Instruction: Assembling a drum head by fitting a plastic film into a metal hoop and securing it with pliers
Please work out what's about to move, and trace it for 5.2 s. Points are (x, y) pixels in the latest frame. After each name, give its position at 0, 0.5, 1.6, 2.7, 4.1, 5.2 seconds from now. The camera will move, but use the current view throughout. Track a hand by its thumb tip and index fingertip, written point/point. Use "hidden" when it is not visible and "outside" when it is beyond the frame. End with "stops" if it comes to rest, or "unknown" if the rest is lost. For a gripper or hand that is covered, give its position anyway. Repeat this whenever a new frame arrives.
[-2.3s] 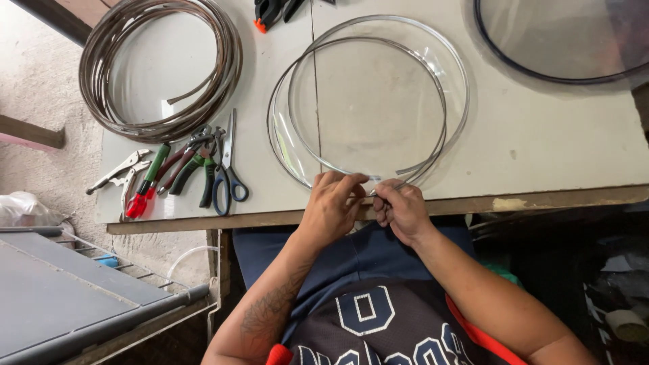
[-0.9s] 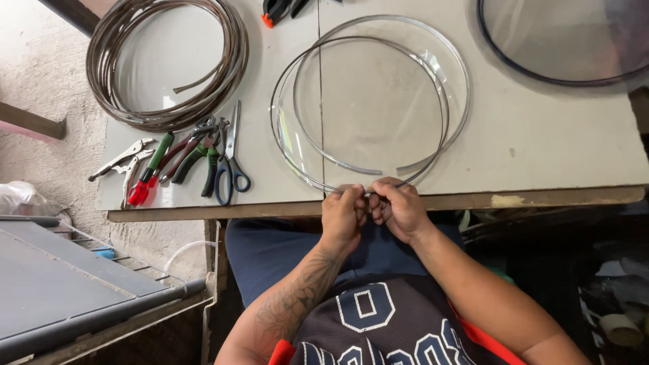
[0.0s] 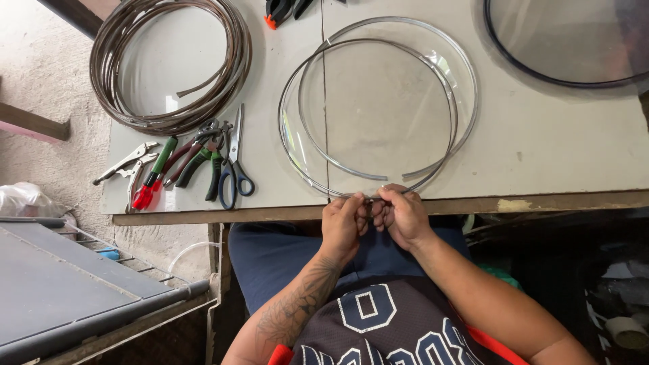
thin dark wire ring: (368, 119) (368, 122) (392, 59) (378, 79) (379, 81) (374, 94)
clear round plastic film: (373, 116) (369, 117) (390, 67) (378, 88) (380, 89) (376, 97)
left hand: (362, 193)/(361, 211) (355, 193)/(351, 209) (365, 148)/(364, 163) (357, 138)/(362, 145) (364, 160)/(372, 166) (367, 171)/(370, 182)
right hand: (379, 189)/(376, 197) (373, 195)/(370, 201) (420, 158)/(423, 162) (414, 167)/(418, 161) (412, 167)/(416, 161) (411, 168)/(412, 171)

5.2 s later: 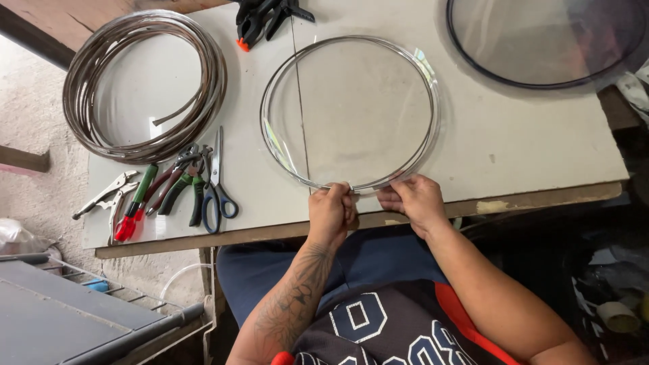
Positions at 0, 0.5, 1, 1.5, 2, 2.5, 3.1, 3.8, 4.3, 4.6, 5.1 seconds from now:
left hand: (348, 186)/(351, 197) (348, 188)/(352, 197) (353, 185)/(358, 195) (351, 184)/(356, 194) (353, 187)/(354, 196) (339, 191)/(341, 170) (343, 189)/(346, 182) (356, 186)/(355, 186) (360, 189)/(355, 188) (359, 193)/(355, 188) (354, 192)/(352, 190)
right hand: (391, 180)/(392, 182) (443, 121)/(448, 120) (446, 116)/(442, 120) (374, 196)/(366, 166) (367, 188)/(359, 165) (368, 186)/(362, 165) (373, 187)/(370, 171) (373, 188)/(368, 170) (373, 189)/(369, 175) (363, 185)/(367, 185) (363, 184)/(365, 186)

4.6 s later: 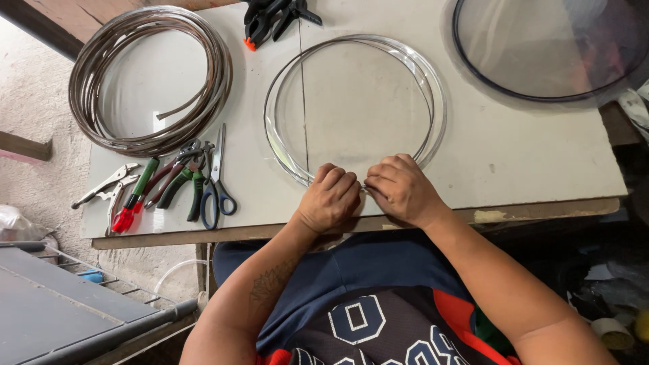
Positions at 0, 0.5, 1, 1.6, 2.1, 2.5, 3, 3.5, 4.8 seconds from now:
thin dark wire ring: (349, 115) (346, 114) (346, 117) (350, 114) (349, 117) (344, 118) (344, 119) (343, 107) (369, 112)
open silver metal hoop: (359, 112) (358, 113) (359, 114) (361, 114) (362, 115) (364, 116) (364, 115) (364, 116) (372, 115)
clear round plastic film: (354, 114) (351, 114) (352, 115) (354, 114) (354, 116) (352, 117) (351, 117) (354, 110) (371, 113)
left hand: (359, 192)/(355, 186) (354, 191)/(352, 188) (350, 194)/(350, 192) (294, 187)/(292, 194) (348, 182)/(349, 191) (344, 184)/(345, 194) (342, 186)/(344, 198) (336, 180)/(340, 196) (366, 181)/(367, 195)
right hand: (363, 184)/(367, 184) (363, 183)/(365, 185) (360, 186)/(365, 188) (363, 184)/(368, 185) (354, 191)/(358, 189) (445, 121)/(451, 111) (428, 122)/(437, 113) (445, 110)/(450, 113) (405, 192)/(398, 194)

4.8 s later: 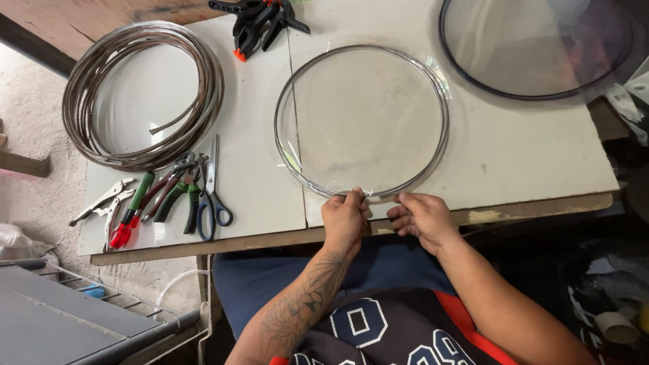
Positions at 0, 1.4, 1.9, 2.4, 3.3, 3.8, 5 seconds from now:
thin dark wire ring: (360, 120) (354, 126) (354, 125) (354, 126) (349, 127) (346, 127) (343, 127)
right hand: (400, 197)/(393, 198) (377, 202)/(382, 192) (375, 205)/(381, 193) (374, 200)/(380, 194) (377, 192)/(379, 198) (413, 190)/(415, 198) (435, 137)/(444, 124)

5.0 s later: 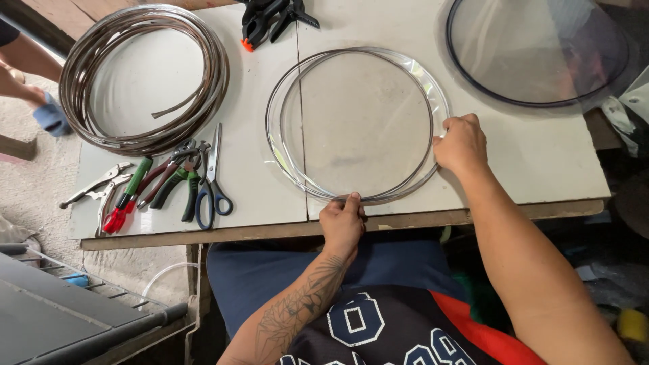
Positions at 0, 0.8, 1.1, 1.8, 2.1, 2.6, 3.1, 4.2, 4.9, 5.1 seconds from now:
thin dark wire ring: (350, 124) (352, 125) (354, 121) (356, 118) (356, 118) (358, 119) (359, 119) (366, 118) stops
open silver metal hoop: (365, 124) (365, 125) (364, 121) (365, 122) (366, 122) (365, 123) (366, 122) (372, 121) (379, 125) (379, 125)
clear round plastic film: (357, 124) (359, 125) (360, 121) (361, 120) (362, 120) (362, 121) (363, 120) (370, 120) (374, 124) (374, 124)
right hand: (438, 139)/(448, 127) (444, 138)/(442, 139) (443, 140)/(444, 142) (419, 167)/(423, 145) (373, 204)/(377, 195) (371, 200)/(375, 199) (372, 197)/(375, 197) (376, 198)/(380, 192) (407, 212)/(412, 208) (386, 223)/(382, 229)

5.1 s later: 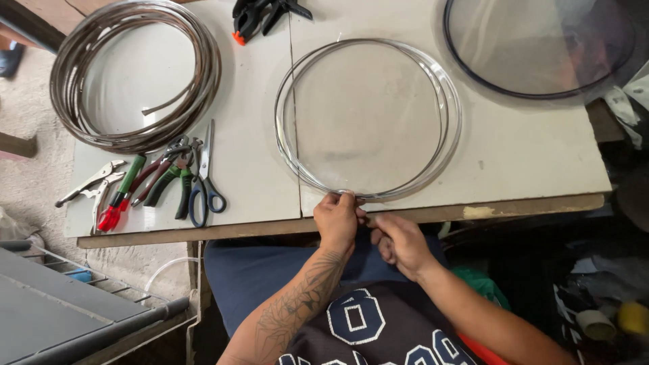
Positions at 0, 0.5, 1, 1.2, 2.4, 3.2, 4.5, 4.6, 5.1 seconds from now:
thin dark wire ring: (361, 117) (361, 121) (352, 119) (352, 119) (359, 114) (375, 113) (376, 115) stops
clear round plastic film: (367, 119) (367, 122) (361, 119) (362, 120) (367, 117) (379, 116) (380, 117) stops
right hand: (380, 219)/(376, 225) (421, 176)/(432, 188) (440, 127)/(451, 124) (444, 112)/(449, 113) (447, 126)/(451, 123) (455, 137)/(460, 128) (457, 151)/(473, 132) (455, 149)/(472, 132) (453, 155)/(462, 142)

